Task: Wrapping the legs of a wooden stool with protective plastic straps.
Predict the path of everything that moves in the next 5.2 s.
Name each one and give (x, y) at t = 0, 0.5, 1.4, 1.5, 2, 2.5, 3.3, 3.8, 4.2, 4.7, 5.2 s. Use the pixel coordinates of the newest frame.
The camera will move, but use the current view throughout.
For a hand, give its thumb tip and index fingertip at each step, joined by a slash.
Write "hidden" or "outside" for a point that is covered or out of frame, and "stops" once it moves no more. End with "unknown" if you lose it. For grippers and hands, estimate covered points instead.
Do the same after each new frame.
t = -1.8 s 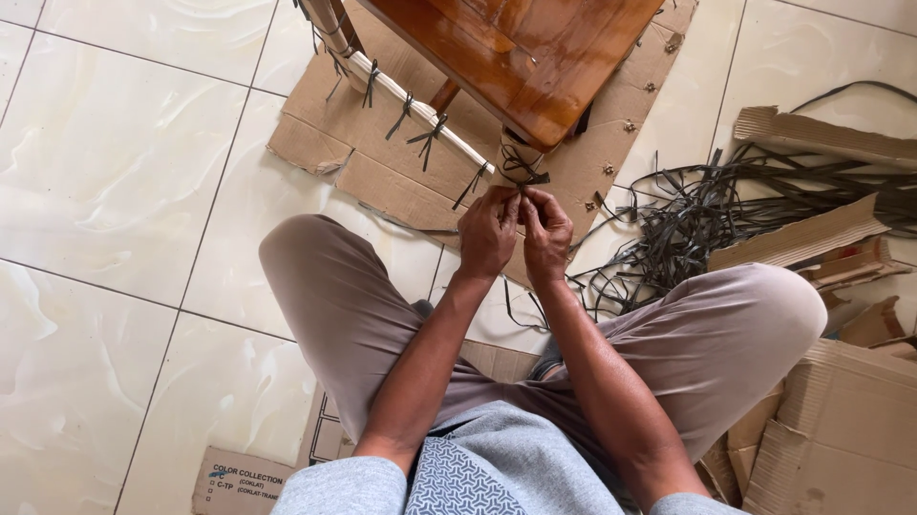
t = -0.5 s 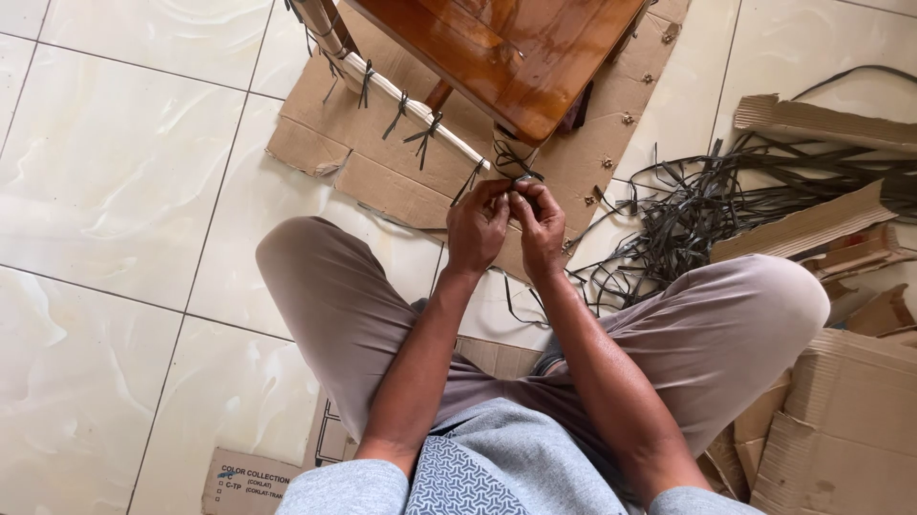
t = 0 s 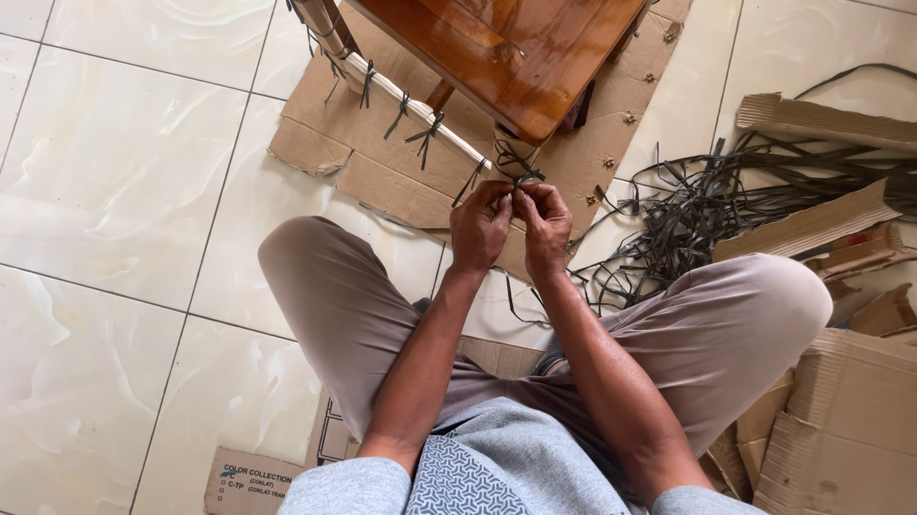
left hand: (509, 199)/(514, 192) (513, 204)/(522, 193) (509, 191)/(514, 181) (510, 190)/(515, 182) (510, 194)/(516, 184) (508, 186)/(510, 182) (501, 184)/(496, 181) (515, 192)/(511, 194) (512, 187)/(508, 188) (511, 196)/(500, 199) (545, 232)/(535, 240)
right hand: (521, 192)/(524, 186) (524, 195)/(521, 185) (517, 194)/(517, 186) (517, 195)/(518, 187) (519, 195)/(517, 187) (517, 194)/(515, 188) (521, 209)/(522, 215) (517, 213)/(514, 218) (508, 217)/(506, 224) (520, 237)/(516, 241) (544, 260)/(542, 263)

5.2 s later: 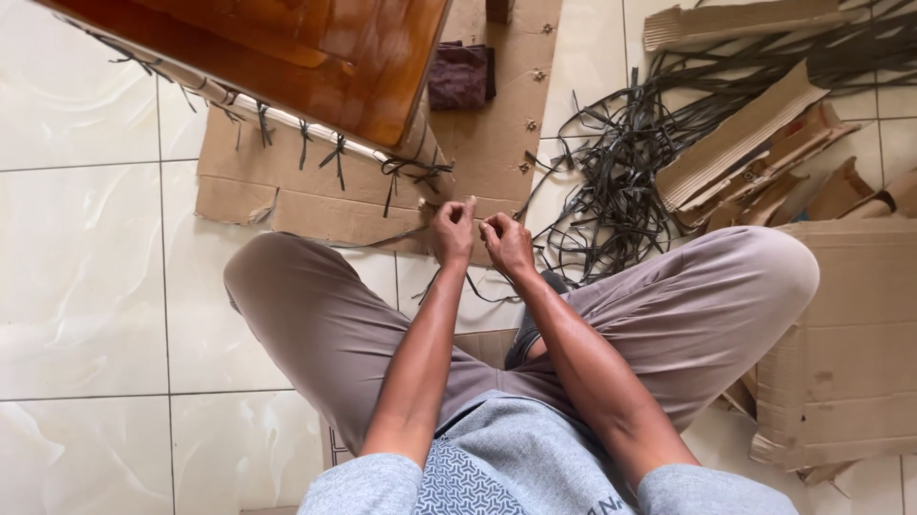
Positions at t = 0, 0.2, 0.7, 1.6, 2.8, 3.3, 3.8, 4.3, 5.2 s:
black plastic strap: (527, 200) (522, 214) (542, 237) (513, 257) (471, 155) (468, 162) (445, 156) (451, 186) (452, 202)
left hand: (475, 201)/(470, 211) (505, 227)/(501, 228) (532, 244)/(531, 243) (530, 216)/(526, 206) (383, 149)/(376, 126) (395, 155)/(395, 157) (407, 182)/(416, 182) (441, 191)/(440, 195) (453, 184)/(447, 185)
right hand: (482, 227)/(481, 231) (506, 238)/(505, 235) (549, 230)/(562, 214) (510, 239)/(511, 233) (451, 137)/(445, 137) (441, 130)/(452, 135) (462, 159)/(463, 166) (463, 185)/(461, 188) (463, 197)/(458, 190)

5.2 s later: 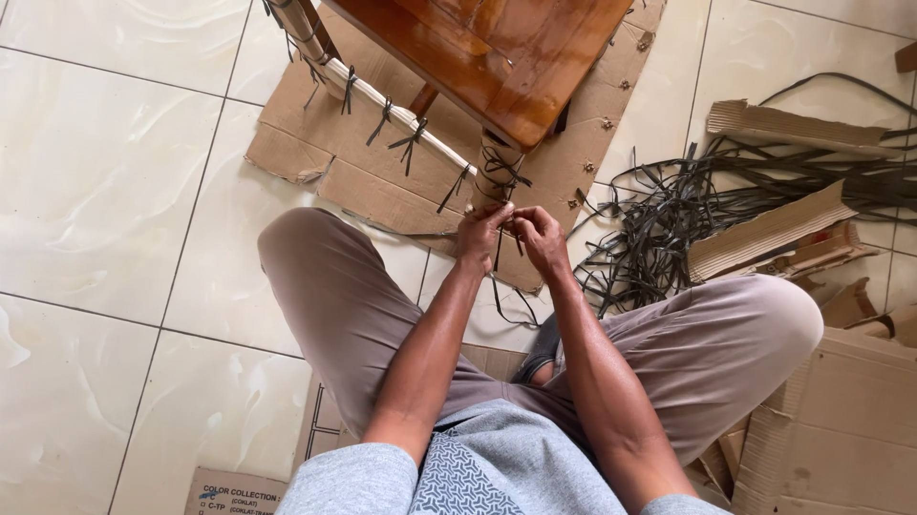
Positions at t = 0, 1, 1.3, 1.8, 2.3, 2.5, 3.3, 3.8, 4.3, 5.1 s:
black plastic strap: (506, 225) (507, 211) (503, 208) (494, 204) (497, 205) (494, 208) (502, 198) (500, 196) (502, 202) (503, 204)
left hand: (513, 209)/(505, 208) (502, 225)/(503, 221) (502, 211)/(495, 212) (484, 204)/(485, 214) (494, 208)/(497, 203) (492, 222)/(494, 217) (480, 206)/(478, 216) (476, 207)/(487, 200) (491, 220)/(495, 217) (507, 203)/(501, 202)
right hand: (517, 223)/(513, 215) (517, 217)/(507, 208) (509, 215)/(506, 213) (506, 215)/(504, 213) (501, 220)/(497, 213) (503, 223)/(497, 214) (521, 198)/(529, 197) (516, 207)/(518, 203) (505, 212)/(501, 199) (503, 211)/(503, 208)

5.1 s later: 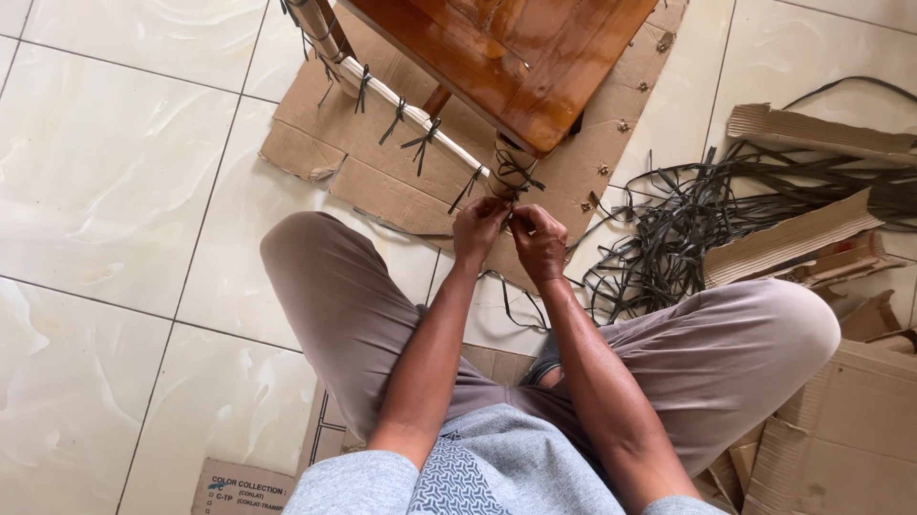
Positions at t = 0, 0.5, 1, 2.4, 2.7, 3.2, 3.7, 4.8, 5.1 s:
left hand: (514, 208)/(508, 206) (507, 205)/(506, 207) (505, 206)/(504, 206) (505, 212)/(506, 208) (504, 212)/(503, 214) (504, 208)/(496, 214) (512, 218)/(510, 225) (552, 271)/(550, 265) (545, 265)/(544, 260)
right hand: (510, 216)/(510, 213) (511, 214)/(516, 209) (513, 214)/(510, 209) (514, 214)/(509, 206) (518, 210)/(517, 200) (539, 196)/(549, 194) (567, 188)/(569, 180) (554, 289)/(560, 269) (541, 281)/(538, 284)

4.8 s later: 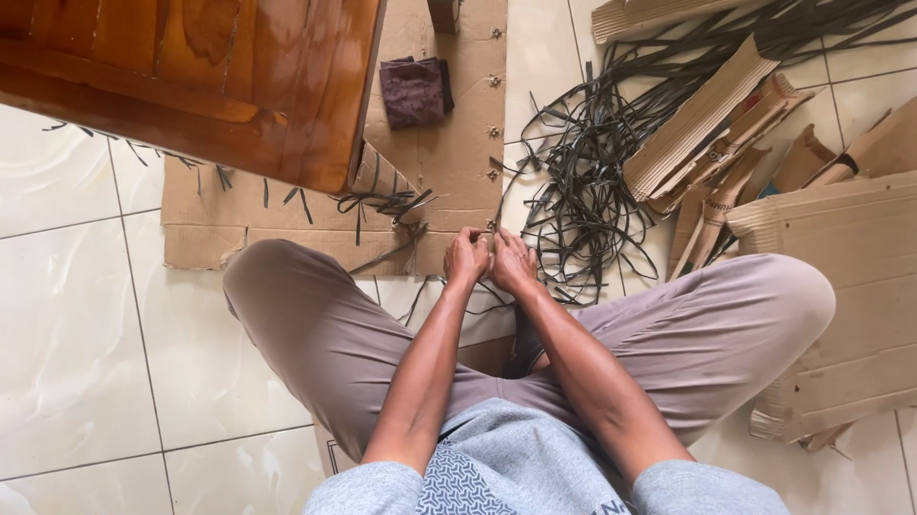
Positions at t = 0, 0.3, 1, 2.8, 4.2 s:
black plastic strap: (502, 207) (487, 219) (478, 219) (386, 224) (415, 237)
left hand: (482, 241)/(480, 236) (475, 238)/(476, 233) (475, 251)/(482, 250) (376, 247)/(368, 231) (404, 243)/(403, 244)
right hand: (493, 257)/(495, 235) (476, 255)/(477, 259) (472, 219)/(471, 218) (450, 212)/(442, 195) (435, 230)/(433, 232)

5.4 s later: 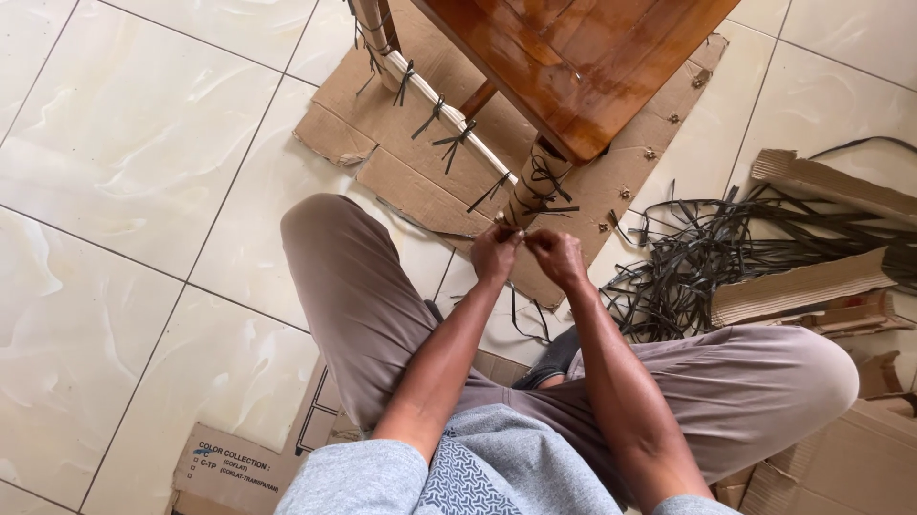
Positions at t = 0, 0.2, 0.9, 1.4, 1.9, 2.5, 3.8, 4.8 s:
left hand: (522, 235)/(517, 232) (520, 237)/(517, 232) (518, 236)/(512, 232) (524, 233)/(518, 234) (526, 229)/(519, 235) (514, 225)/(519, 226) (524, 233)/(518, 231) (512, 225)/(507, 209)
right hand: (525, 246)/(525, 240) (529, 227)/(530, 222) (526, 213)/(526, 222) (526, 231)/(525, 223) (533, 234)/(529, 226) (529, 231)/(529, 226) (529, 237)/(526, 229) (546, 222)/(551, 224)

